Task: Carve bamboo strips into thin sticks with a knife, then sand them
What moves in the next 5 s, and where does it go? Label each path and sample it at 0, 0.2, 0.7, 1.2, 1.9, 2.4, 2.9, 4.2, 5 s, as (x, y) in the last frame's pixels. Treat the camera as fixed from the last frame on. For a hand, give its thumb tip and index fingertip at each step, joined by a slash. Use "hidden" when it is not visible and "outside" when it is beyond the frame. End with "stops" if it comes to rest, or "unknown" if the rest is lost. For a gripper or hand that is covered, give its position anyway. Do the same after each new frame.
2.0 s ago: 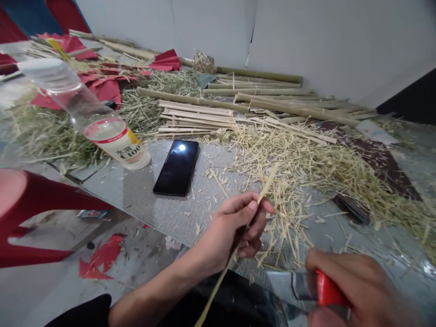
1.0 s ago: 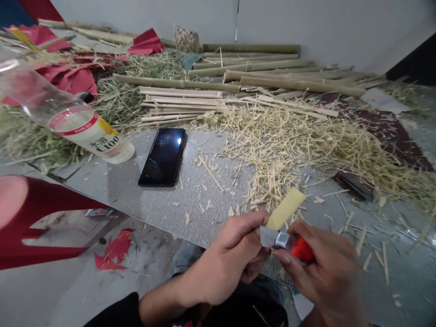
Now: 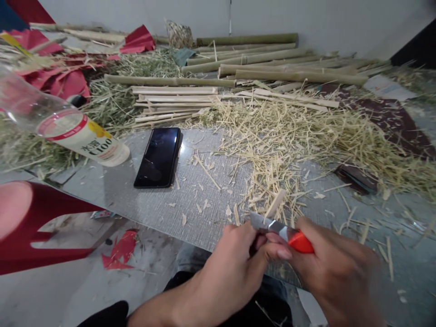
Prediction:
carved bamboo strip: (274, 207) (276, 207) (258, 224) (276, 226) (279, 234) (278, 226) (285, 224) (272, 219) (279, 221)
red utility knife: (292, 237) (297, 236) (374, 225) (304, 260) (352, 232) (326, 262) (310, 258) hidden (339, 233)
left hand: (277, 248)/(269, 265) (284, 249)/(264, 262) (263, 237)/(253, 268) (279, 252)/(273, 269) (272, 245)/(283, 283) (288, 247)/(270, 263) (296, 251)/(273, 266) (269, 231)/(281, 259) (277, 235)/(284, 263)
right hand: (269, 245)/(298, 249) (272, 246)/(300, 247) (355, 222)/(371, 246) (280, 268)/(309, 268) (336, 238)/(360, 267) (301, 270)/(328, 276) (288, 269)/(319, 274) unknown

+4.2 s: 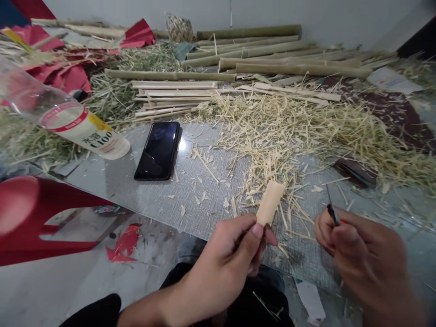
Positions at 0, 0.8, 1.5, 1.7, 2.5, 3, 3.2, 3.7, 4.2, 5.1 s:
carved bamboo strip: (267, 209) (273, 211) (278, 226) (276, 262) (275, 176) (275, 135) (225, 135) (299, 104) (317, 151) (317, 183)
red utility knife: hidden (332, 223) (337, 231) (345, 222) (324, 246) (312, 259) (288, 266) (299, 254) (292, 244) (282, 245)
left hand: (263, 219)/(274, 246) (271, 223)/(277, 250) (281, 233)/(272, 243) (298, 251)/(304, 282) (149, 182)/(162, 195) (285, 216)/(276, 225) (270, 200)/(271, 217) (259, 198)/(270, 224) (263, 207)/(250, 240) (260, 195)/(247, 242)

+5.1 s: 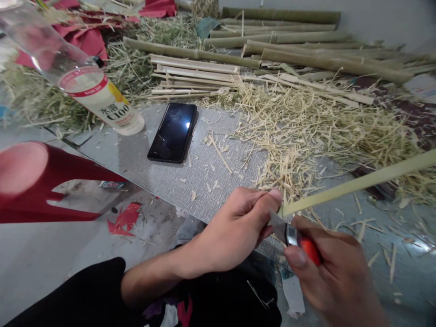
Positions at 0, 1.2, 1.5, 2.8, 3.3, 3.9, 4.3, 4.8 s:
carved bamboo strip: (358, 183) (357, 178) (362, 181) (363, 195) (351, 164) (332, 144) (336, 132) (350, 169)
red utility knife: (300, 242) (291, 247) (293, 247) (294, 251) (290, 241) (298, 244) (305, 246) (293, 244)
left hand: (284, 189)/(265, 234) (276, 199)/(251, 241) (279, 201)/(256, 243) (279, 208)/(254, 242) (268, 208)/(249, 245) (252, 210)/(244, 254) (267, 210)/(265, 242) (271, 218)/(263, 251)
right hand: (279, 245)/(295, 261) (268, 247)/(283, 231) (273, 250)/(286, 242) (272, 257)/(285, 255) (269, 245)/(287, 237) unknown

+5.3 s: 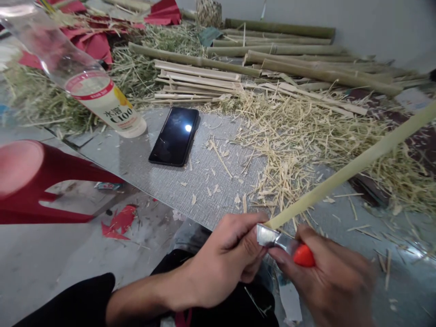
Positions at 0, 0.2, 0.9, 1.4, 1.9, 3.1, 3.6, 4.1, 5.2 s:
carved bamboo strip: (347, 172) (344, 171) (334, 160) (343, 204) (337, 206) (338, 195) (335, 200) (327, 165) (329, 171)
red utility knife: (294, 248) (293, 248) (285, 250) (286, 258) (285, 259) (293, 254) (316, 254) (304, 252) (295, 247)
left hand: (278, 229)/(262, 257) (274, 224)/(259, 255) (268, 201)/(247, 238) (276, 209)/(253, 257) (274, 216)/(251, 261) (270, 207)/(246, 247) (278, 204)/(248, 247) (258, 204)/(249, 242) (265, 232)/(242, 258)
right hand: (267, 250)/(289, 239) (268, 247)/(293, 245) (265, 254)/(282, 261) (265, 265)/(273, 263) (264, 266)/(276, 248) (268, 249)/(293, 242) (289, 245)/(314, 255) (283, 265)/(296, 264) (269, 244)/(292, 251)

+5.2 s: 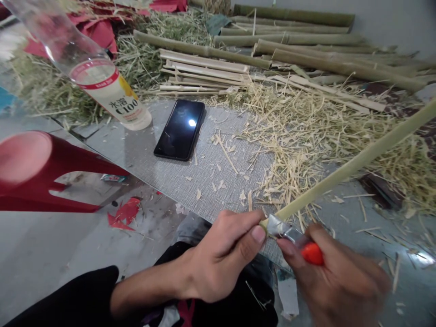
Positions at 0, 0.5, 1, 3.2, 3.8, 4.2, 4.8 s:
carved bamboo strip: (347, 169) (335, 154) (346, 209) (261, 234) (288, 182) (293, 181) (293, 180)
red utility knife: (302, 245) (330, 240) (374, 232) (351, 271) (305, 223) (304, 218) (306, 216)
left hand: (274, 230)/(249, 255) (255, 218)/(241, 250) (281, 247)/(259, 262) (286, 170)/(287, 177) (295, 185)/(304, 196) (292, 185)/(309, 191) (306, 220)/(311, 205)

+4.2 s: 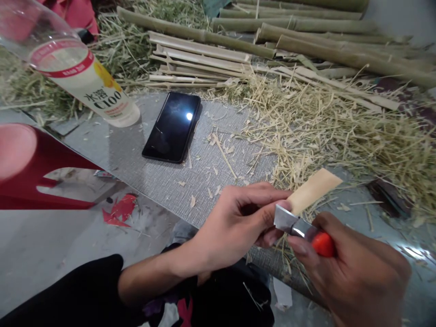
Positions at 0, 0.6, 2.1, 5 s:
carved bamboo strip: (303, 197) (304, 195) (305, 200) (296, 218)
red utility knife: (312, 235) (314, 232) (315, 235) (390, 237)
left hand: (304, 204)/(323, 210) (321, 250)/(325, 229) (327, 258)/(305, 242) (291, 228)/(298, 231)
right hand: (285, 244)/(314, 250) (283, 231)/(313, 243) (285, 241)/(315, 245) (324, 223)/(312, 212)

